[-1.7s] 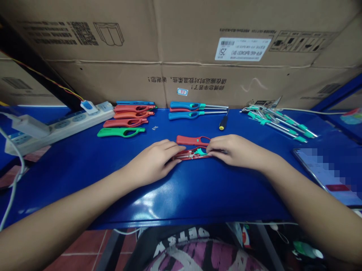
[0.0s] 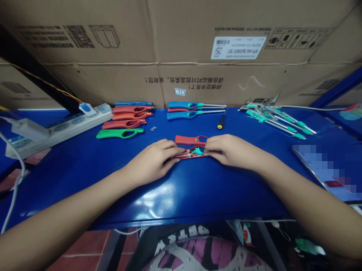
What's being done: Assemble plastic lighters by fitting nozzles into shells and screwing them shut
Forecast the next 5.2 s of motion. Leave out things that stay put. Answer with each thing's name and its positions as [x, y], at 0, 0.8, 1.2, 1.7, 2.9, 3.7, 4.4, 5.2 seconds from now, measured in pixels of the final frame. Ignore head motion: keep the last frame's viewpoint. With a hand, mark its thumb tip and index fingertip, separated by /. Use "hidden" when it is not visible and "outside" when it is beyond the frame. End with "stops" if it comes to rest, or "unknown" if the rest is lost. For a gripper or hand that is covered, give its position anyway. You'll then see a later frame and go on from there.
red lighter shell cover: [189, 140] [189, 140] [189, 140] [189, 140] [191, 141] [174, 140] [189, 148] [191, 154]
left hand: [179, 158]/[187, 154] [179, 163]/[195, 153] [178, 163]/[195, 153] [178, 162]/[195, 154] [181, 162]/[195, 152] [164, 145]/[170, 133] [178, 153]/[189, 141] [183, 163]/[189, 151]
right hand: [206, 153]/[208, 158] [204, 154]/[205, 159] [203, 154]/[205, 159] [204, 153]/[204, 159] [204, 147]/[199, 135] [205, 145]/[204, 141] [199, 152]/[190, 136] [201, 160]/[196, 150]

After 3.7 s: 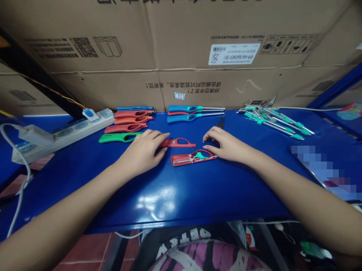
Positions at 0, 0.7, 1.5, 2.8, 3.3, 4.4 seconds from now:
red lighter body with metal nozzle: [193, 158] [191, 160] [193, 159] [192, 153] [189, 155] [185, 143]
red lighter shell cover: [174, 143] [189, 150] [191, 156] [190, 151] [188, 153] [182, 142]
left hand: [165, 148]/[171, 136] [179, 155]/[189, 143] [183, 165]/[189, 154] [182, 159]/[187, 149] [183, 160]/[184, 155] [176, 150]/[176, 146]
right hand: [205, 147]/[204, 143] [199, 154]/[190, 138] [201, 162]/[196, 153] [203, 154]/[202, 151] [198, 159]/[194, 157] [216, 142]/[216, 138]

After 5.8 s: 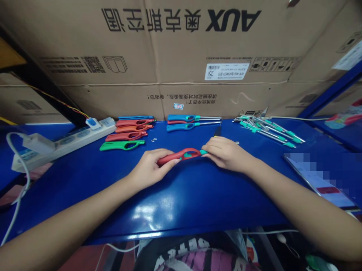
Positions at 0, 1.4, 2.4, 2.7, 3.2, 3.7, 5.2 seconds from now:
red lighter body with metal nozzle: [181, 156] [181, 163] [187, 157] [187, 158] [188, 161] [191, 163] [187, 168]
red lighter shell cover: [179, 154] [179, 162] [185, 155] [186, 156] [186, 160] [188, 162] [185, 167]
black and yellow screwdriver: [218, 130] [218, 130] [218, 130] [218, 130] [218, 130] [216, 135] [163, 140]
left hand: [179, 161]/[178, 160] [181, 168]/[180, 167] [179, 163]/[184, 154] [178, 162]/[184, 156] [177, 167]/[184, 153] [177, 169]/[182, 159] [182, 177]/[187, 165]
right hand: [204, 156]/[202, 153] [202, 163]/[203, 166] [205, 158]/[208, 158] [205, 158]/[207, 159] [209, 154]/[210, 152] [220, 139]/[213, 136] [167, 140]/[167, 138]

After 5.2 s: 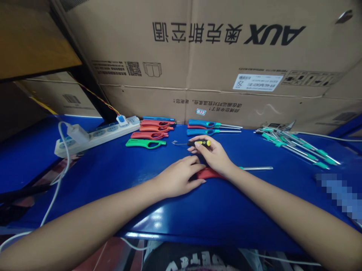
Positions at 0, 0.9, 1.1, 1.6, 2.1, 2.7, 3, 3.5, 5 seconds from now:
red lighter body with metal nozzle: [209, 173] [214, 174] [218, 175] [223, 174] [225, 174] [222, 174] [218, 175] [223, 175] [217, 177]
red lighter shell cover: [207, 172] [212, 172] [215, 174] [221, 173] [223, 173] [220, 173] [216, 174] [221, 174] [215, 176]
black and yellow screwdriver: [199, 143] [223, 137] [238, 142] [244, 147] [243, 147] [246, 150] [244, 151] [253, 147] [243, 154]
left hand: [204, 182]/[209, 171] [209, 184]/[210, 169] [210, 187]/[213, 171] [213, 179]/[213, 177] [212, 179]/[215, 179] [212, 181]/[211, 180] [214, 189]/[213, 184] [212, 182]/[213, 178] [208, 186]/[214, 174]
right hand: [194, 143]/[192, 141] [222, 131]/[222, 132] [239, 130]/[237, 136] [246, 131]/[242, 140] [243, 131]/[240, 140] [240, 140]/[240, 144] [226, 153]/[229, 149] [242, 140]/[242, 143] [220, 162]/[237, 138]

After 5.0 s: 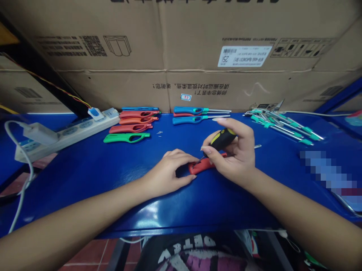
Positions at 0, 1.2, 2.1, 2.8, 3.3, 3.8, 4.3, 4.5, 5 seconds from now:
red lighter body with metal nozzle: [204, 166] [202, 166] [208, 168] [209, 169] [206, 172] [204, 173] [208, 171] [205, 172] [208, 171]
red lighter shell cover: [201, 165] [200, 166] [206, 168] [207, 169] [204, 172] [203, 173] [206, 171] stops
black and yellow screwdriver: [221, 140] [213, 143] [213, 144] [216, 148] [206, 144] [222, 152] [210, 147] [217, 151] [211, 146]
left hand: [195, 176]/[201, 163] [195, 177]/[200, 164] [201, 185]/[204, 166] [202, 185]/[206, 167] [200, 184]/[206, 170] [199, 185]/[204, 174] [198, 184]/[204, 171] [199, 184]/[202, 172] [199, 184]/[204, 169]
right hand: [202, 151]/[217, 122] [205, 161]/[203, 129] [205, 149]/[200, 123] [212, 149]/[201, 133] [214, 146]/[196, 125] [204, 160]/[202, 133] [216, 151]/[196, 127] [207, 159]/[198, 136] [218, 148]/[199, 126]

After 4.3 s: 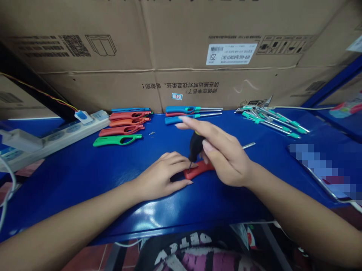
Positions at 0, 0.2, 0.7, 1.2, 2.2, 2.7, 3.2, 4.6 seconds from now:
red lighter body with metal nozzle: [200, 169] [198, 171] [200, 169] [200, 168] [198, 169] [196, 172] [192, 174] [189, 135]
red lighter shell cover: [198, 169] [196, 171] [198, 169] [198, 168] [196, 169] [194, 172] [191, 174] [186, 134]
black and yellow screwdriver: [196, 146] [203, 149] [197, 145] [207, 147] [196, 148] [199, 152] [190, 160] [249, 111]
left hand: [191, 183]/[196, 170] [191, 183]/[195, 171] [191, 183]/[196, 168] [191, 183]/[196, 169] [191, 183]/[194, 172] [190, 182]/[193, 172] [192, 181]/[193, 174] [179, 137]/[178, 135]
right hand: [202, 149]/[181, 127] [194, 158]/[184, 136] [204, 147]/[184, 125] [197, 149]/[188, 129] [195, 154]/[182, 133] [191, 161]/[182, 140] [188, 167]/[174, 153] [245, 113]/[241, 108]

